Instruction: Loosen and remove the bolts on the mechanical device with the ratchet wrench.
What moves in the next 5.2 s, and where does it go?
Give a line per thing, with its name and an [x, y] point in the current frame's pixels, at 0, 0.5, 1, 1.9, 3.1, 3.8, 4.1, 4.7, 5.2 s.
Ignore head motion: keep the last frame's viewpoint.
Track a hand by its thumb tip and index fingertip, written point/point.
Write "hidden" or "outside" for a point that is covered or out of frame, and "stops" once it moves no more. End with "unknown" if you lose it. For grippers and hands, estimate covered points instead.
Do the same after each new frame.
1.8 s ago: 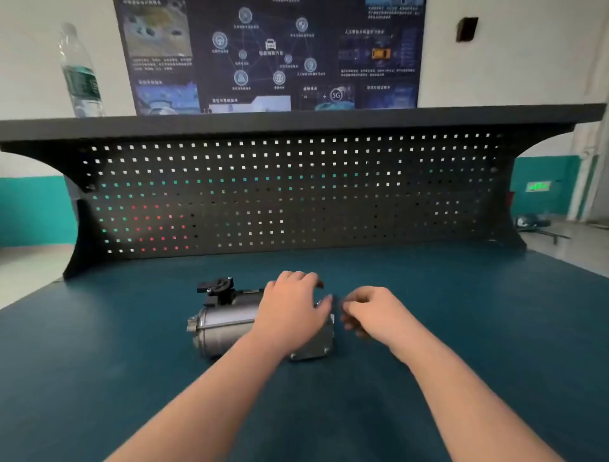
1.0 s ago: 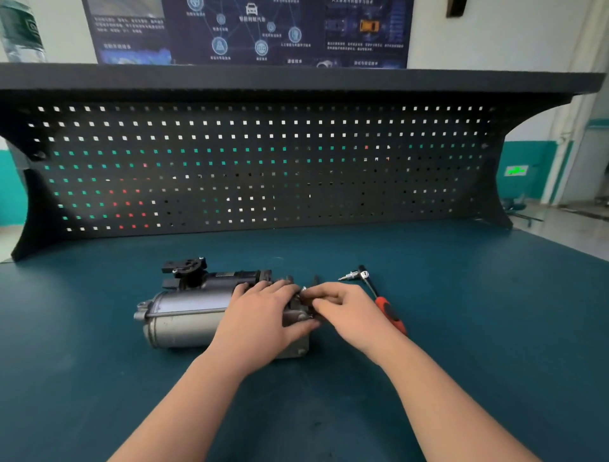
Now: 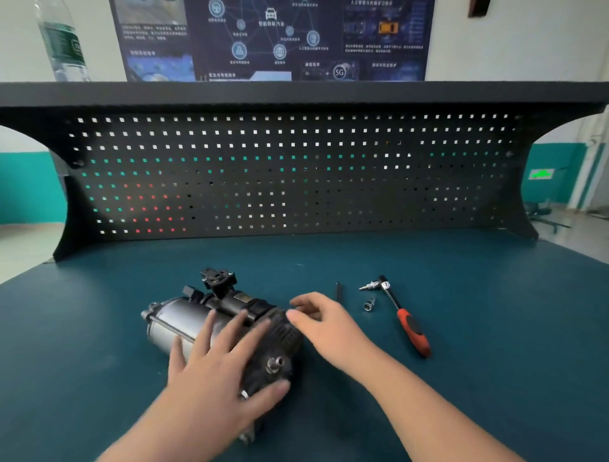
black and silver compressor unit: [228, 341] [230, 347] [223, 345] [228, 324] [233, 325] [225, 321] stops
red-handled ratchet wrench: [402, 311] [402, 311] [402, 311] [402, 311] [360, 279] [363, 278] [347, 283] [337, 279] [310, 242]
left hand: [287, 387]/[277, 313] [228, 395]/[248, 334] [314, 345]/[275, 299] [239, 379]/[251, 326] [245, 286]/[255, 274] [307, 301]/[303, 290] [291, 296]/[286, 276] [296, 287]/[288, 279] [253, 262]/[258, 263]
right hand: [285, 311]/[285, 303] [258, 312]/[284, 316] [333, 307]/[346, 301] [288, 284]/[291, 284] [345, 275]/[352, 287] [339, 285]/[371, 266] [333, 291]/[354, 282] [290, 268]/[285, 276] [333, 230]/[335, 266]

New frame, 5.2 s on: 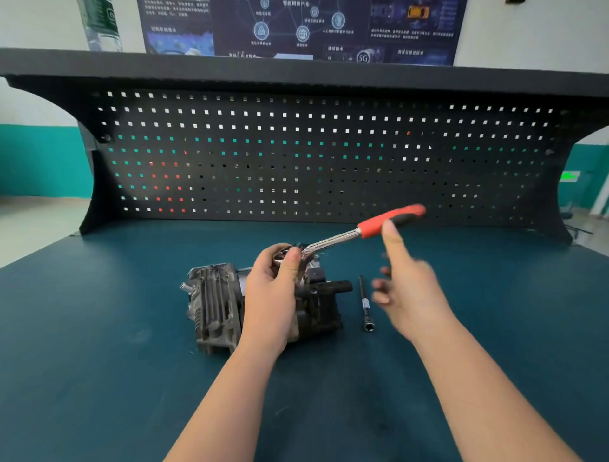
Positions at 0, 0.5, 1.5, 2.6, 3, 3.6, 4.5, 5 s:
black and silver compressor unit: [262, 305] [264, 307] [268, 315] [270, 324] stops
red-handled ratchet wrench: [358, 231] [420, 268] [388, 270] [381, 267] [368, 266] [360, 274] [401, 273] [375, 268]
left hand: [296, 248]/[301, 249] [336, 300]/[326, 274] [336, 323]/[331, 295] [319, 284]/[319, 275] [322, 285]/[326, 275] [322, 280]/[328, 287] [330, 279]/[334, 276] [323, 276]/[331, 284]
right hand: [384, 220]/[378, 257] [396, 239]/[388, 254] [372, 243]/[364, 254] [355, 242]/[354, 251] [346, 246]/[346, 250] [338, 248]/[344, 258] [377, 233]/[374, 255] [351, 230]/[355, 258]

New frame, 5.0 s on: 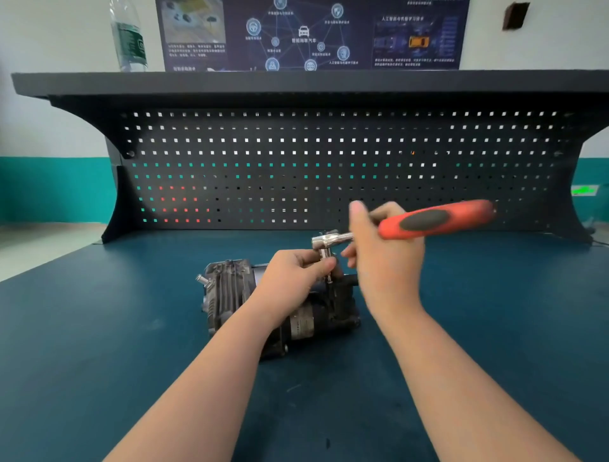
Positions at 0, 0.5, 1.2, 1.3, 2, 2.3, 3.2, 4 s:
red-handled ratchet wrench: [380, 230] [415, 242] [404, 240] [413, 241] [411, 234] [398, 234] [330, 263] [344, 257]
left hand: [332, 256]/[339, 265] [342, 261]/[346, 261] [350, 257]/[348, 277] [345, 255]/[345, 273] [341, 253]/[346, 260] [336, 252]/[345, 262] [324, 245]/[336, 273] [332, 252]/[344, 271]
right hand: [356, 201]/[361, 227] [386, 216]/[379, 231] [384, 207]/[376, 232] [389, 221]/[385, 232] [387, 208]/[380, 227] [378, 207]/[370, 233] [315, 232]/[335, 255] [330, 218]/[348, 254]

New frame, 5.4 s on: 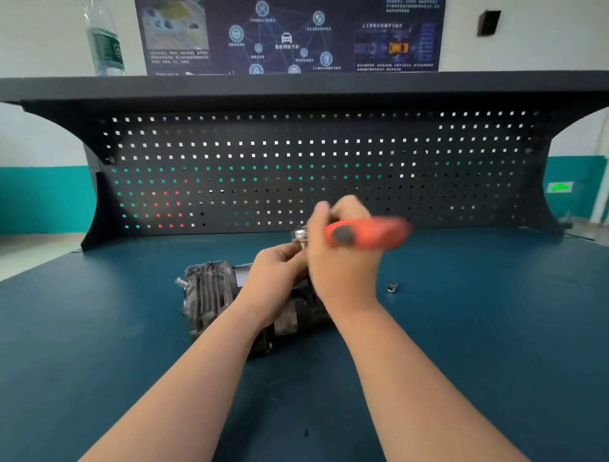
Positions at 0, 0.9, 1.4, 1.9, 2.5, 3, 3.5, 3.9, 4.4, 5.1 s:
red-handled ratchet wrench: [329, 234] [387, 230] [385, 229] [387, 231] [386, 233] [385, 231] [320, 248] [383, 233] [375, 220] [345, 233]
left hand: [314, 255]/[326, 263] [306, 240]/[323, 243] [304, 239]/[321, 245] [310, 248]/[326, 245] [313, 249]/[324, 252] [319, 253]/[325, 253] [318, 260]/[328, 261] [315, 246]/[327, 250] [314, 247]/[321, 252] [317, 253]/[328, 258]
right hand: [326, 201]/[326, 231] [364, 214]/[361, 223] [362, 216]/[358, 225] [362, 216]/[360, 225] [374, 212]/[371, 228] [367, 216]/[369, 227] [315, 213]/[325, 239] [361, 224]/[365, 228] [354, 200]/[363, 220] [333, 199]/[338, 228]

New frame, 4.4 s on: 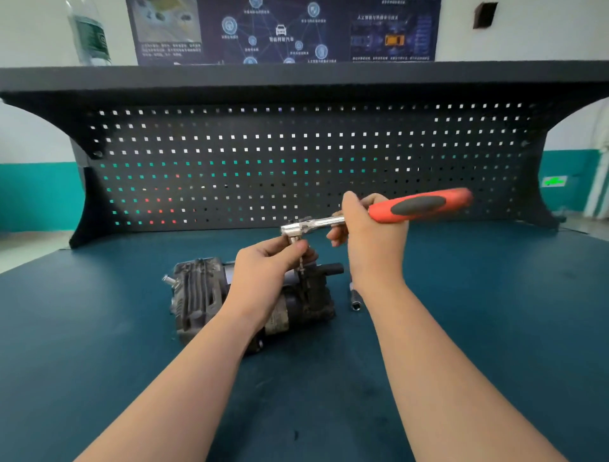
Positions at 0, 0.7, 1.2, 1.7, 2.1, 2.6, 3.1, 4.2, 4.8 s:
red-handled ratchet wrench: [367, 214] [336, 227] [360, 213] [372, 229] [297, 246] [375, 221] [380, 224] [316, 227] [380, 225]
right hand: [346, 193]/[355, 214] [323, 192]/[328, 223] [343, 196]/[353, 214] [347, 216]/[351, 224] [289, 216]/[300, 235] [354, 213]/[356, 220] [352, 210]/[358, 219] [298, 200]/[313, 224] [353, 210]/[355, 218]

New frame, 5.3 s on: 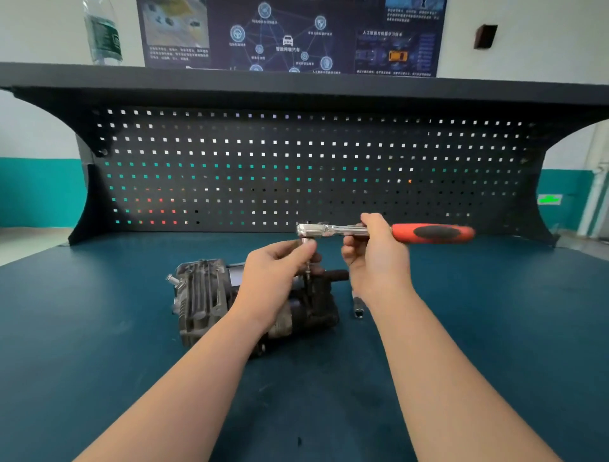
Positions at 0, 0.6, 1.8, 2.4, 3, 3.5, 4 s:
red-handled ratchet wrench: [387, 232] [348, 230] [323, 240] [324, 232] [369, 221] [382, 234] [345, 224]
left hand: [313, 241]/[321, 251] [310, 247]/[320, 254] [313, 258]/[322, 259] [316, 249]/[328, 251] [318, 243]/[325, 256] [317, 244]/[324, 255] [313, 248]/[317, 256]
right hand: [359, 217]/[363, 227] [333, 203]/[344, 226] [304, 211]/[326, 232] [305, 206]/[322, 236] [348, 200]/[352, 222] [352, 219]/[354, 224] [329, 201]/[337, 227]

